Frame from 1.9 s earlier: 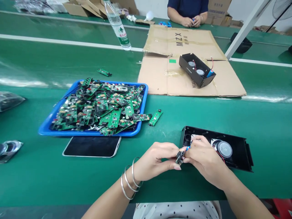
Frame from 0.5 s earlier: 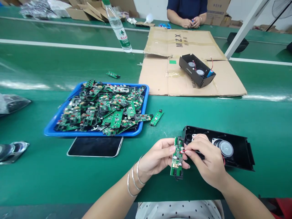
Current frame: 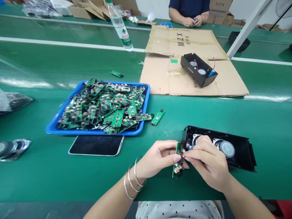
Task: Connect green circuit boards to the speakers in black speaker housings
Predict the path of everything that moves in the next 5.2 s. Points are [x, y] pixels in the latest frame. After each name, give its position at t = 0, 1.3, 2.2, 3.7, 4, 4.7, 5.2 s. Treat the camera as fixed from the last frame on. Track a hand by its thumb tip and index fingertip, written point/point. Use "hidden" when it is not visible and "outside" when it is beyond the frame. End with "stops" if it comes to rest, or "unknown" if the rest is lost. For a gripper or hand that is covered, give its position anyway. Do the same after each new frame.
green circuit board: [178, 159] [179, 149] [181, 149] [173, 142] [178, 146] [179, 148] [180, 148]
left hand: [183, 159]/[191, 150] [180, 152]/[185, 156] [181, 154]/[192, 145] [174, 144]/[183, 136] [179, 153]/[191, 142] [180, 155]/[193, 144] [180, 155]/[192, 139]
right hand: [190, 155]/[184, 159] [188, 163]/[180, 158] [188, 153]/[184, 158] [196, 153]/[192, 153] [192, 155]/[186, 157] [190, 157]/[185, 158] [188, 155]/[184, 155]

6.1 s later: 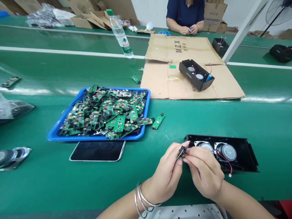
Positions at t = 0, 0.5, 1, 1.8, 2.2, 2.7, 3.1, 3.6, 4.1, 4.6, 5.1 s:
green circuit board: [181, 153] [178, 149] [179, 147] [179, 147] [180, 149] [181, 147] [179, 147] [173, 139] [172, 136] [175, 149] [174, 147]
left hand: [180, 159]/[192, 143] [181, 156]/[190, 148] [179, 152]/[189, 159] [180, 151]/[189, 147] [182, 147]/[187, 139] [182, 153]/[184, 138] [181, 153]/[184, 144] [178, 143]/[182, 145] [178, 139]/[174, 146] [173, 151]/[180, 142] [176, 152]/[181, 142]
right hand: [189, 158]/[183, 159] [188, 157]/[182, 154] [189, 157]/[183, 155] [189, 150]/[182, 153] [190, 144]/[184, 146] [189, 149]/[183, 148] [185, 154]/[181, 151] [179, 145]/[177, 143] [177, 141]/[178, 147] [180, 149]/[175, 148] [181, 149]/[179, 153]

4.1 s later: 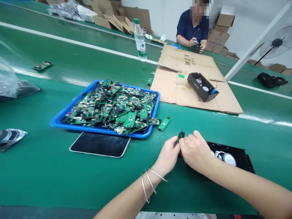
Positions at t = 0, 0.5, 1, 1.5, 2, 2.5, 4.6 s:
green circuit board: [181, 138] [186, 149] [185, 147] [185, 147] [183, 144] [181, 141] [198, 145]
black speaker housing: [203, 87] [203, 87] [203, 87] [203, 87] [203, 87] [203, 87] [245, 131]
left hand: [187, 141]/[183, 147] [183, 151]/[192, 143] [186, 152]/[192, 143] [183, 150]/[190, 141] [183, 147]/[188, 140] [184, 143]/[186, 139] [235, 122]/[237, 119]
right hand: [184, 144]/[185, 149] [191, 149]/[187, 147] [193, 150]/[190, 153] [192, 147]/[187, 150] [191, 145]/[186, 148] [187, 142]/[184, 147] [201, 148]/[195, 149]

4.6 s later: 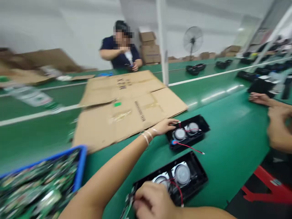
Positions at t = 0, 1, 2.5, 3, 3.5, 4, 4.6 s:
green circuit board: [128, 205] outside outside outside outside outside outside
left hand: [176, 128]/[178, 124] outside outside/[111, 216] outside outside outside outside
right hand: [132, 208]/[126, 214] outside outside outside outside outside outside

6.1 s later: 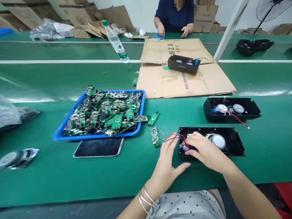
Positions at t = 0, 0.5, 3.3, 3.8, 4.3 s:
left hand: [185, 160]/[179, 139] [184, 154]/[185, 138] unknown

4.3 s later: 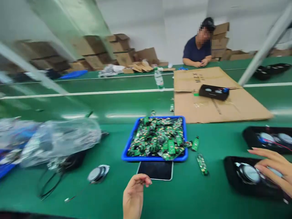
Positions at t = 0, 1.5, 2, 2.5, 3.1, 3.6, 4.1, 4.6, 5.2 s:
green circuit board: [202, 164] [202, 164] [202, 164] [202, 164] [203, 164] [215, 163] [245, 196] outside outside
black speaker housing: [258, 178] [186, 84] [189, 83] stops
right hand: [265, 173]/[258, 173] [181, 80]/[187, 76] [197, 113]/[197, 106] [216, 151]/[213, 149] [213, 162]/[207, 149] [217, 163]/[211, 154] [246, 192]/[247, 193] [264, 216]/outside outside

